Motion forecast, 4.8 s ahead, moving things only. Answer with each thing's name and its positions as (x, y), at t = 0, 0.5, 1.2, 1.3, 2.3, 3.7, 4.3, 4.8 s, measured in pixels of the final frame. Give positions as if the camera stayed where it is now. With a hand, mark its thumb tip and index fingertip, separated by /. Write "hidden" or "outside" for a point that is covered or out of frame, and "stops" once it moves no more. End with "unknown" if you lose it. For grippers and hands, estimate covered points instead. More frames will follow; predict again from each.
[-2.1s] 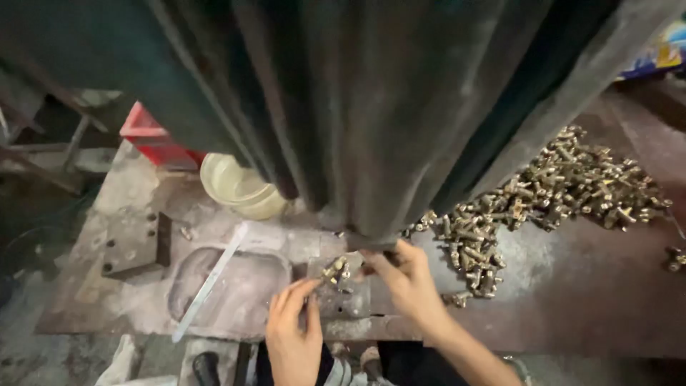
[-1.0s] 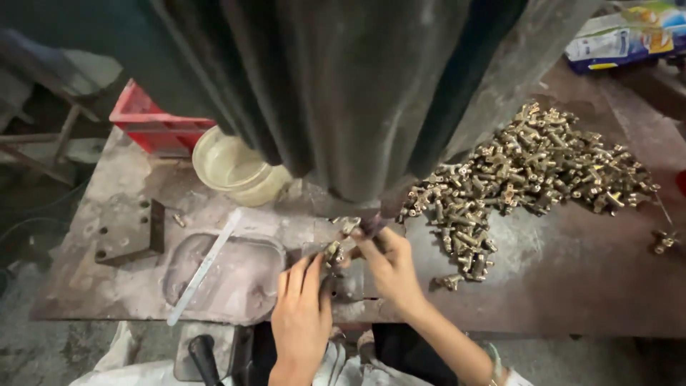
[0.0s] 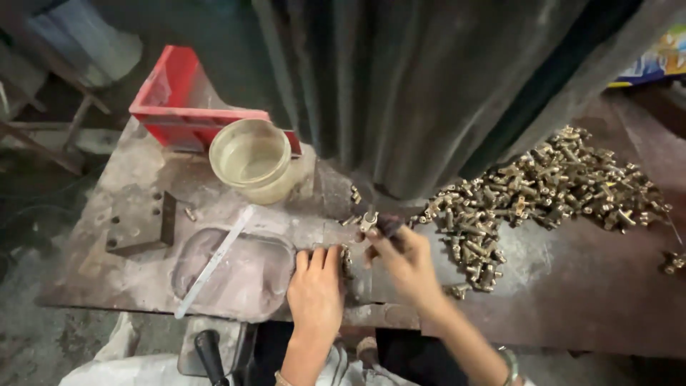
dark handheld tool: (388, 226) (386, 227) (387, 226) (386, 227) (385, 234) (385, 230) (385, 327) (366, 267)
brass valve fitting: (345, 257) (344, 258) (344, 259) (345, 258) (346, 258) hidden (340, 272) (342, 261)
left hand: (334, 271)/(335, 247) (337, 269)/(336, 249) (336, 269)/(336, 249) (336, 269)/(335, 249) (341, 265)/(339, 249) (362, 254)/(373, 226) (295, 305)/(298, 294) (347, 278)/(337, 264)
right hand: (374, 239)/(368, 234) (370, 236)/(363, 232) (373, 237)/(364, 233) (370, 239)/(364, 237) (364, 238)/(357, 240) (375, 245)/(365, 236) (388, 340)/(393, 333) (370, 286)/(369, 276)

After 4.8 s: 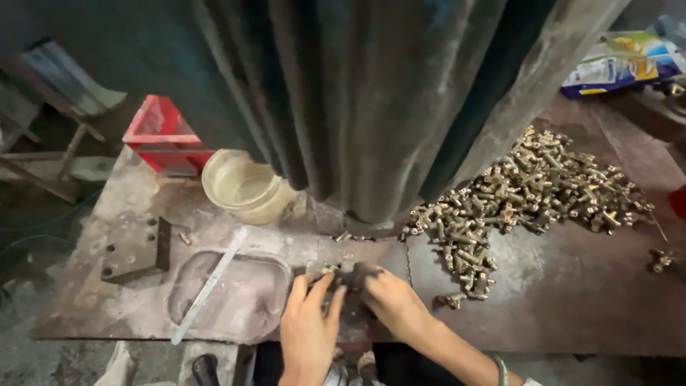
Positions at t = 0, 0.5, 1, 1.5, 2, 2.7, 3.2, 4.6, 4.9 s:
dark handheld tool: (361, 279) (383, 252) (378, 240) (358, 246) (336, 253) (340, 220) (347, 211) (348, 219) (352, 219)
brass valve fitting: (337, 273) (362, 248) (356, 236) (363, 233) (362, 238) (368, 234) stops
brass valve fitting: (451, 300) (451, 300) (451, 300) (398, 350) (383, 292) (343, 278) (343, 278) (341, 290) (342, 288)
left hand: (342, 290)/(332, 276) (359, 252)/(350, 231) (447, 310)/(445, 288) (401, 358)/(399, 343) (365, 327)/(379, 297) (374, 332)/(376, 319) (268, 309)/(272, 305) (343, 285)/(328, 258) (330, 288)/(323, 270)
right hand: (366, 298)/(365, 288) (371, 253)/(362, 241) (361, 251)/(357, 250) (345, 252)/(353, 246) (339, 263)/(355, 265) (340, 229)/(356, 251) (342, 217)/(349, 245) stops

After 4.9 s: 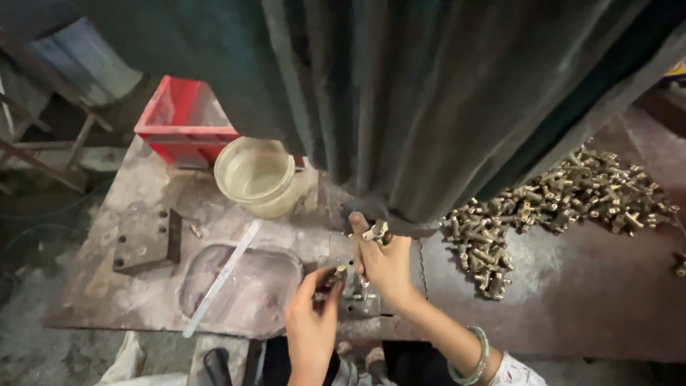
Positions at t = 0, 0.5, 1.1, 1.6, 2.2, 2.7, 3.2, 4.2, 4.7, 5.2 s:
dark handheld tool: (362, 216) (360, 220) (369, 245) (359, 283) (376, 243) hidden hidden (361, 229) (340, 235) (358, 227)
brass valve fitting: (376, 232) (378, 235) (383, 259) hidden hidden hidden hidden hidden hidden hidden
brass valve fitting: (362, 287) (362, 287) (362, 287) (362, 287) (389, 259) (409, 249) (429, 241) (430, 254) (381, 260) (376, 251)
brass valve fitting: hidden hidden hidden hidden hidden hidden (469, 307) (402, 288) (354, 301) (354, 301)
left hand: (338, 285)/(331, 266) (339, 305)/(326, 284) (339, 289)/(337, 272) (250, 257)/(236, 235) (388, 279)/(355, 240) (428, 315)/(433, 287) (431, 307)/(425, 296) (380, 286)/(380, 280) (411, 296)/(412, 289) (273, 312)/(279, 298)
right hand: (354, 218)/(360, 239) (356, 231)/(353, 235) (369, 262)/(366, 258) (392, 312)/(369, 295) (366, 257)/(358, 247) (349, 227)/(347, 227) (355, 239)/(367, 252) (341, 245)/(350, 251) (344, 238)/(357, 256) (354, 229)/(365, 237)

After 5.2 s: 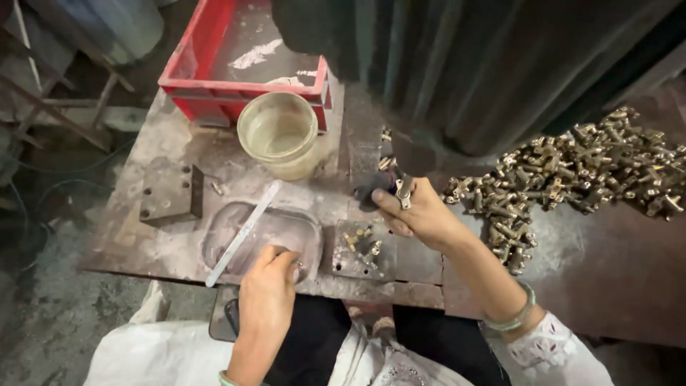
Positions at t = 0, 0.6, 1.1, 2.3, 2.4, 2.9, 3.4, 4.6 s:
dark handheld tool: (377, 190) (381, 183) (382, 185) (390, 196) (386, 206) (382, 246) (385, 220) hidden
brass valve fitting: (404, 191) (402, 198) (401, 199) (407, 209) (406, 219) hidden hidden hidden
brass valve fitting: (370, 254) (370, 254) (370, 254) (370, 254) (370, 254) (370, 254) (401, 230) (450, 197)
small brass pin: (297, 264) (323, 269) hidden hidden hidden hidden hidden hidden
left hand: (289, 270)/(295, 257) (311, 281)/(310, 270) (365, 275)/(360, 263) (381, 237)/(385, 216) (367, 227)/(368, 209) (297, 248)/(301, 239) (402, 243)/(394, 221) (421, 295)/(426, 284)
right hand: (374, 192)/(385, 201) (374, 186)/(383, 217) (373, 185)/(381, 211) (381, 204)/(378, 207) (381, 218)/(380, 212) (416, 284)/(406, 269) (381, 242)/(378, 221) (374, 206)/(376, 213)

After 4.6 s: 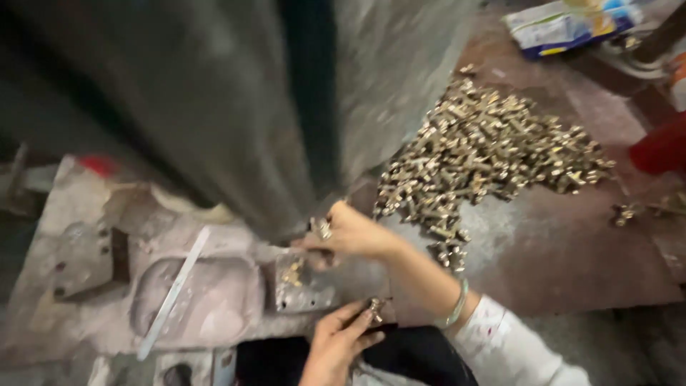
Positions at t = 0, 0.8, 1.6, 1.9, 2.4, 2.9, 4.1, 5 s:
dark handheld tool: hidden (287, 228) (289, 228) (304, 221) (298, 208) (297, 206) (295, 213) (340, 306)
brass valve fitting: (323, 228) (313, 227) (306, 235) (300, 232) (252, 241) (244, 239) (265, 235) hidden
brass valve fitting: (375, 310) (348, 281) (308, 263) (312, 278) stops
left hand: (368, 309)/(372, 296) (334, 301)/(335, 280) (325, 290)/(324, 264) (383, 261)/(382, 256) (228, 314)/(232, 311) (273, 320)/(269, 311) (293, 295)/(281, 274) (306, 361)/(310, 349)
right hand: (296, 235)/(301, 240) (292, 235)/(296, 239) (286, 245)/(286, 239) (279, 232)/(286, 235) (289, 217)/(294, 232) (293, 209)/(301, 224) (291, 211)/(301, 237) (359, 339)/(358, 317)

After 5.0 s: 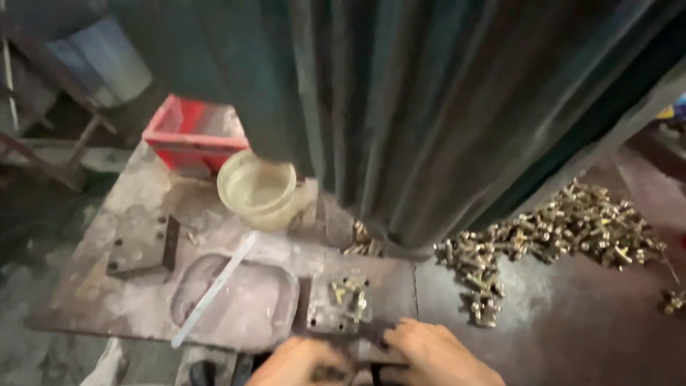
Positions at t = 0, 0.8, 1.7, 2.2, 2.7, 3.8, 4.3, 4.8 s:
dark handheld tool: (377, 335) (392, 263) (398, 248) (412, 251) (399, 249) (391, 249) (392, 249) (394, 255)
brass valve fitting: (354, 297) (371, 258) (371, 245) (379, 259) (371, 249) stops
brass valve fitting: hidden hidden (449, 299) (395, 313) (352, 300) stops
small brass pin: hidden hidden hidden hidden hidden (297, 312) (335, 333) hidden
left hand: (336, 382)/(342, 371) (374, 263)/(350, 245) (432, 307)/(435, 293) (375, 345)/(392, 315) (402, 316)/(404, 295) (286, 333)/(287, 320) (344, 332)/(339, 318) (342, 294)/(345, 275)
right hand: (393, 373)/(394, 350) (379, 267)/(373, 253) (383, 264)/(383, 253) (389, 264)/(381, 262) (379, 262)/(368, 252) (382, 263)/(372, 256) stops

